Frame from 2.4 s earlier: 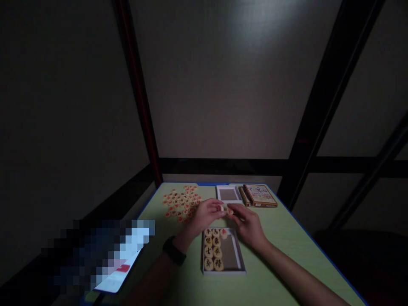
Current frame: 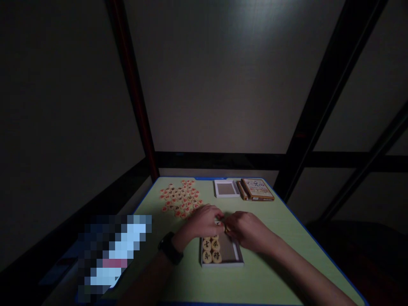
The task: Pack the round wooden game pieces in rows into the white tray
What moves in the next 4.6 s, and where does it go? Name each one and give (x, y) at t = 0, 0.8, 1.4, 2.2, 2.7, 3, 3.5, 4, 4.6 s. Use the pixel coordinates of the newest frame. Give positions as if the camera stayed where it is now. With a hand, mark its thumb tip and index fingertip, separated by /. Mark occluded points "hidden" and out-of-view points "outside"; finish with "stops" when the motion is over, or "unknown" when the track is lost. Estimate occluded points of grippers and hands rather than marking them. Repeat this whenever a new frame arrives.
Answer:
round wooden piece with red character: (226, 224) (230, 218) (233, 213) (233, 213) (233, 214) (235, 216) (229, 223) stops
left hand: (220, 228)/(223, 222) (221, 231)/(223, 225) (228, 231)/(223, 222) (228, 234)/(229, 222) (229, 228)/(229, 224) (230, 230)/(228, 224) (216, 221)/(221, 218) (214, 215)/(219, 217) (216, 215)/(220, 218)
right hand: (231, 231)/(228, 231) (239, 219)/(234, 220) (234, 216)/(234, 217) (232, 215)/(233, 217) (233, 218)/(231, 215) (232, 224)/(232, 217) (229, 232)/(228, 224) (226, 233)/(229, 226) (225, 233)/(230, 227)

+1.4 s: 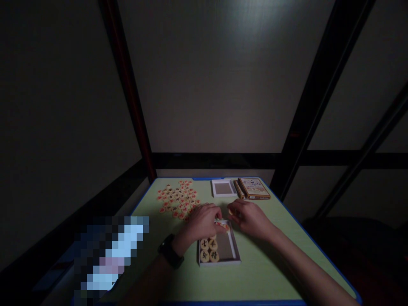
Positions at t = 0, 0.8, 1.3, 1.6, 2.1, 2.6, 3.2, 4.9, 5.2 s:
round wooden piece with red character: (230, 212) (230, 212) (230, 213) (232, 215) (227, 223) stops
left hand: (225, 230)/(220, 221) (226, 233)/(227, 222) (226, 227)/(226, 223) (227, 229)/(225, 223) (214, 221)/(218, 217) (212, 214)/(217, 217) (213, 215)/(218, 217) (180, 209)/(180, 208) (176, 207)/(178, 207)
right hand: (232, 215)/(231, 216) (229, 214)/(231, 216) (230, 217)/(229, 214) (229, 223)/(230, 217) (226, 231)/(225, 223) (223, 232)/(227, 226) (222, 233)/(227, 226) (188, 183)/(183, 182) (188, 184)/(184, 185)

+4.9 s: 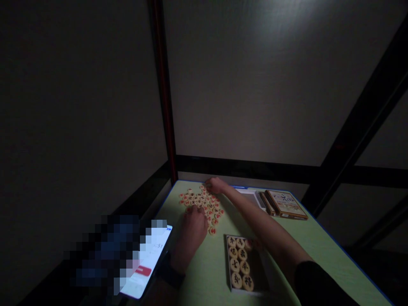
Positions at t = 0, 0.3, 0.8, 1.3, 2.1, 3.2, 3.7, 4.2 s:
round wooden game piece: hidden hidden hidden hidden (197, 184) (217, 196) (253, 226) (236, 216)
left hand: (204, 217)/(203, 216) (200, 215)/(201, 214) (200, 215)/(202, 214) (202, 216)/(203, 215) (202, 213)/(199, 223) (209, 215)/(208, 225) (250, 215)/(254, 225) (212, 190)/(216, 199)
right hand: (210, 189)/(204, 187) (209, 190)/(204, 190) (205, 185)/(202, 186) (204, 189)/(202, 188) (200, 188)/(194, 188) (221, 200)/(212, 198) (256, 231)/(249, 226) (240, 222)/(236, 222)

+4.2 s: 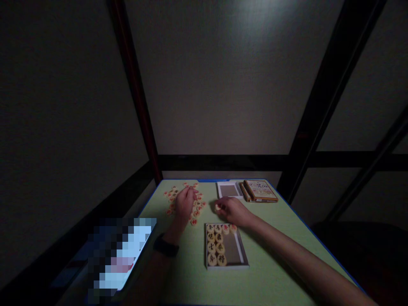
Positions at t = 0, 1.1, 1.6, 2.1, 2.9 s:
round wooden game piece: (217, 207) (209, 212) (209, 212) (209, 212) hidden
round wooden game piece: hidden hidden (193, 188) (198, 184) (220, 206)
right hand: (219, 211)/(216, 212) (203, 196)/(198, 198) (197, 194)/(194, 195) (201, 190)/(197, 185) (227, 208)/(221, 201)

